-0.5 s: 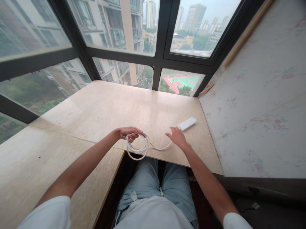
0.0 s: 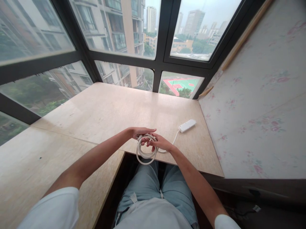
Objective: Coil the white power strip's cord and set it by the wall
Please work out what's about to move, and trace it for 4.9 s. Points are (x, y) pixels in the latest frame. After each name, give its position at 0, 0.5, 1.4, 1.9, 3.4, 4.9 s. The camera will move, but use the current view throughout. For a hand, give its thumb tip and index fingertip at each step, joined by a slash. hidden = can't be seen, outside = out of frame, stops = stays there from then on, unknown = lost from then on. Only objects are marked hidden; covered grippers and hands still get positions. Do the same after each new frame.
white power strip with cord: (154, 149) (155, 151) (157, 140) (157, 138) (157, 140) (154, 133)
left hand: (156, 130)/(152, 140) (149, 126)/(151, 134) (139, 126)/(141, 126) unknown
right hand: (147, 143)/(144, 138) (149, 142)/(147, 141) (155, 134)/(157, 135) (156, 134)/(157, 135) (158, 132)/(157, 134) (157, 126)/(157, 133)

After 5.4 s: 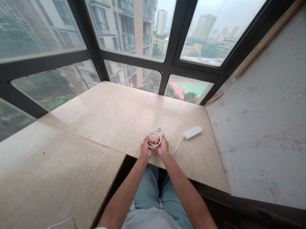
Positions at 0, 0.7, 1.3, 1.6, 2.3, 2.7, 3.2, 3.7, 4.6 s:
white power strip with cord: (157, 139) (155, 140) (155, 137) (155, 138) (159, 137) (166, 137) (167, 136) (165, 139) (160, 142)
left hand: (149, 135)/(149, 139) (147, 135)/(146, 139) (143, 135)/(147, 137) (142, 133)/(147, 137) (153, 126)/(152, 134) (165, 126)/(162, 131) (160, 127)/(161, 132) (159, 142)/(157, 138) (151, 138)/(149, 140)
right hand: (163, 133)/(160, 138) (156, 130)/(155, 131) (159, 133)/(159, 136) (157, 139)/(157, 139) (157, 141)/(155, 142) (161, 142)/(158, 138) (160, 141)/(159, 139) (160, 141)/(159, 140) (159, 141)/(160, 141)

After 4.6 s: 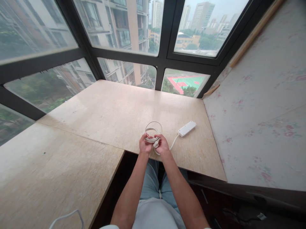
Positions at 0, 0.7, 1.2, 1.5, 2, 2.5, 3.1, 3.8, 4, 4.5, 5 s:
white power strip with cord: (156, 136) (153, 136) (149, 140) (149, 140) (149, 141) (149, 141) (149, 142) (149, 142) (149, 142) stops
left hand: (147, 133)/(146, 135) (143, 134)/(143, 140) (136, 135)/(141, 141) (132, 135)/(140, 142) (134, 136)/(139, 142) (137, 136)/(139, 141) (137, 138)/(138, 143) (135, 137)/(139, 143) (133, 138)/(139, 143) (139, 138)/(139, 143) unknown
right hand: (156, 135)/(157, 136) (151, 138)/(152, 141) (148, 141)/(150, 145) (148, 143)/(151, 144) (152, 147)/(154, 139) (158, 150)/(155, 139) (150, 150)/(154, 145) (161, 144)/(163, 139) (157, 150)/(159, 145) (155, 147)/(155, 145) (144, 146)/(147, 147)

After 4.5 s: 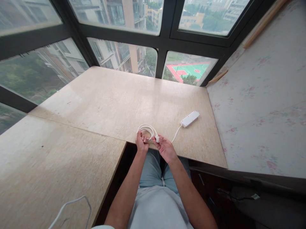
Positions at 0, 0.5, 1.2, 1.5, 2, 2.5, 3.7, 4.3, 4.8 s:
white power strip with cord: (152, 133) (149, 132) (150, 131) (149, 130) (149, 132) (150, 136) (147, 148) (161, 147) (163, 145)
right hand: (159, 138)/(158, 136) (147, 138)/(149, 138) (146, 135)/(149, 139) (148, 135)/(147, 139) (169, 141)/(174, 140) (185, 117)/(185, 121) (189, 108)/(184, 113) (164, 118)/(167, 121) (168, 117)/(170, 118)

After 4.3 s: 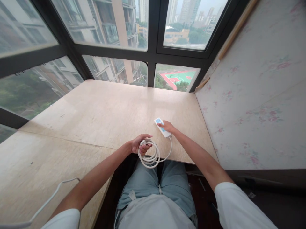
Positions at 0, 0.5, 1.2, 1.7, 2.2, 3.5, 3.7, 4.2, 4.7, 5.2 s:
white power strip with cord: (155, 153) (157, 151) (157, 152) (157, 152) (156, 148) (159, 140) (157, 141) (158, 143) (155, 148) (153, 146)
left hand: (152, 137)/(150, 145) (153, 135)/(152, 140) (150, 130)/(153, 142) (149, 130)/(153, 142) (147, 129)/(152, 137) (149, 145)/(147, 141) (147, 144)/(147, 141) (153, 141)/(151, 141) (140, 139)/(143, 149) (141, 143)/(143, 141)
right hand: (157, 124)/(160, 127) (160, 123)/(163, 124) (148, 148)/(149, 134) (147, 147)/(147, 141) (147, 141)/(151, 142) (167, 137)/(165, 141) (165, 140)/(163, 143) (164, 142)/(161, 145) (158, 145)/(156, 143) (155, 142)/(155, 144)

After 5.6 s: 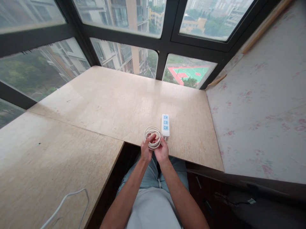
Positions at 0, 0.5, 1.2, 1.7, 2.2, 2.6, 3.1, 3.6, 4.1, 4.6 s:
left hand: (150, 136)/(151, 134) (146, 133)/(147, 135) (148, 133)/(147, 136) (147, 133)/(145, 138) (148, 133)/(145, 138) (148, 133)/(145, 138) (148, 132)/(146, 138) stops
right hand: (160, 137)/(159, 138) (166, 138)/(169, 135) (164, 139)/(164, 139) (158, 142)/(160, 142) (153, 143)/(155, 137) (158, 145)/(158, 143) (157, 142)/(157, 141) (153, 141)/(157, 143) (156, 143)/(156, 142) (158, 142)/(159, 141)

